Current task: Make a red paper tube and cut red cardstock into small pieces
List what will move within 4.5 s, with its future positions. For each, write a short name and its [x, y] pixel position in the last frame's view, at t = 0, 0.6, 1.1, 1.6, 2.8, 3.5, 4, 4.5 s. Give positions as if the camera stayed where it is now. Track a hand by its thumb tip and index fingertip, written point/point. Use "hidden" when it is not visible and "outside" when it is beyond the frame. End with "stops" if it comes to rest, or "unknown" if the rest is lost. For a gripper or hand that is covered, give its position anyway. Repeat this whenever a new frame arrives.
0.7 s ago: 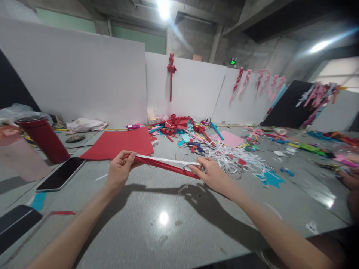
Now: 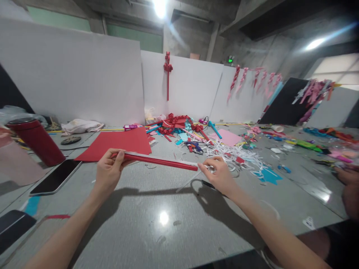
red paper tube: [160, 162] [160, 161] [159, 160] [159, 160] [157, 165] [157, 168] stops
white double-sided tape roll: [210, 169] [211, 169] [210, 172] [211, 171] [213, 173] [213, 178] stops
left hand: [124, 152]/[124, 153] [121, 152]/[121, 153] [119, 151]/[119, 152] [117, 152]/[114, 152] [111, 156]/[108, 155] [109, 163]/[106, 163] unknown
right hand: [199, 164]/[203, 172] [202, 163]/[203, 169] [201, 164]/[203, 173] [202, 164]/[205, 171] [203, 168]/[203, 167] [205, 172]/[201, 170] stops

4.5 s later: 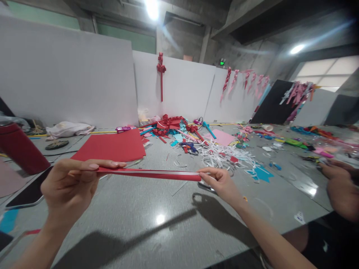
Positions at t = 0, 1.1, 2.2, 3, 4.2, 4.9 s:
red paper tube: [150, 175] [153, 171] [150, 173] [170, 159] [164, 149] [159, 148]
white double-sided tape roll: [208, 182] [211, 178] [194, 199] [200, 201] [185, 192] [181, 189]
left hand: [98, 170]/[92, 169] [102, 163]/[100, 162] [107, 141]/[106, 141] [150, 118]/[149, 122] [136, 110]/[132, 115] [124, 109]/[121, 113]
right hand: [200, 174]/[196, 176] [201, 172]/[198, 173] [196, 189]/[190, 185] [157, 128]/[159, 141] [174, 153]/[173, 156] [183, 166]/[181, 170]

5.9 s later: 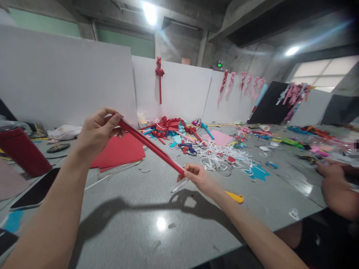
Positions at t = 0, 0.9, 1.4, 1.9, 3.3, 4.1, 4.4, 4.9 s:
red paper tube: [153, 147] [160, 139] [163, 143] [161, 146] [166, 140] [175, 148] [179, 157] [179, 164]
white double-sided tape roll: [181, 185] [182, 185] [182, 189] [180, 194] [200, 187] [205, 182] [215, 171] [227, 157]
left hand: [122, 116]/[120, 119] [172, 146]/[170, 148] [174, 150]/[172, 154] [167, 153]/[168, 157] [171, 149]/[169, 154] [174, 161]/[173, 165] [175, 170]/[173, 175] [168, 182]/[164, 187]
right hand: [184, 172]/[184, 176] [183, 167]/[183, 169] [182, 170]/[181, 165] [180, 173]/[178, 168] [191, 166]/[185, 161] [197, 157]/[197, 161] [209, 147]/[210, 149] [229, 135]/[233, 136]

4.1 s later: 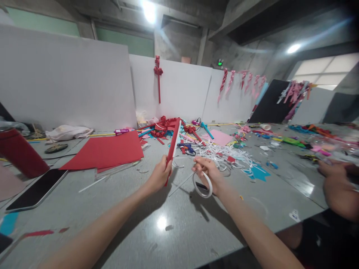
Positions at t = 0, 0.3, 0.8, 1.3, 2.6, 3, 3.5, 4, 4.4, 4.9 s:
red paper tube: [173, 148] [177, 157] [177, 165] [156, 164] [185, 150] [188, 159] [184, 156] [182, 159] stops
white double-sided tape roll: [203, 184] [213, 172] [226, 158] hidden [186, 174] [189, 181] [190, 177] [192, 177] [191, 183] [188, 180]
left hand: [172, 161]/[171, 165] [173, 171]/[171, 176] [165, 183]/[162, 188] [147, 182]/[144, 187] [186, 162]/[183, 166] [190, 165]/[191, 169] [190, 160]/[186, 169] [187, 161]/[183, 171] [189, 166]/[188, 174] [187, 165]/[185, 172]
right hand: [195, 157]/[194, 161] [208, 147]/[208, 149] [228, 135]/[232, 136] unknown

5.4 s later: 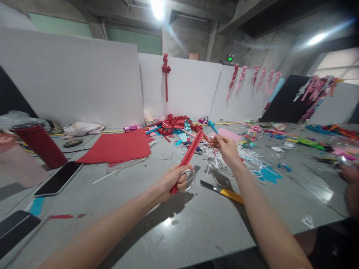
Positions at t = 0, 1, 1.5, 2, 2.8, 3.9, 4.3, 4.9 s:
red paper tube: [188, 158] [173, 160] [172, 159] [169, 156] [155, 150] [146, 160] [146, 165] [146, 165]
white double-sided tape roll: [187, 180] [175, 181] [174, 181] [173, 177] [182, 170] [166, 165] stops
white tape backing strip: [210, 140] [227, 156] [234, 146] hidden hidden hidden hidden hidden
left hand: [191, 166]/[193, 171] [176, 165]/[176, 171] [175, 165]/[179, 166] [172, 162]/[177, 160] [161, 154]/[161, 160] [153, 151]/[155, 161] [151, 153]/[151, 164] [153, 153]/[152, 165]
right hand: [216, 135]/[214, 141] [230, 150]/[231, 152] [231, 131]/[237, 134] [209, 142]/[211, 143] [180, 161]/[187, 169] [162, 174]/[165, 178] [166, 175]/[166, 181] [165, 180]/[162, 176]

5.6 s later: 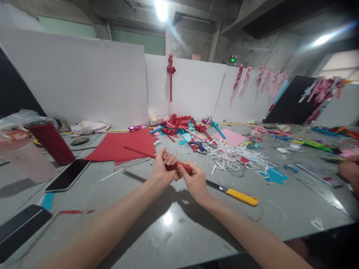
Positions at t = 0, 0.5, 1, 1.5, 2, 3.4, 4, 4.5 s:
red paper tube: [157, 158] [177, 149] [176, 150] [159, 142] [155, 139] [186, 163] [168, 157] [164, 161]
left hand: [166, 144]/[162, 158] [178, 140]/[175, 151] [176, 141]/[173, 151] [165, 133]/[163, 146] [168, 129]/[166, 146] [187, 166]/[188, 167] [187, 156]/[191, 155] [181, 160]/[185, 159]
right hand: [178, 167]/[177, 165] [195, 168]/[204, 166] [195, 168]/[200, 164] [193, 160]/[192, 155] [195, 157]/[193, 157] [206, 165]/[199, 163] [204, 152]/[209, 153] [198, 153]/[198, 158]

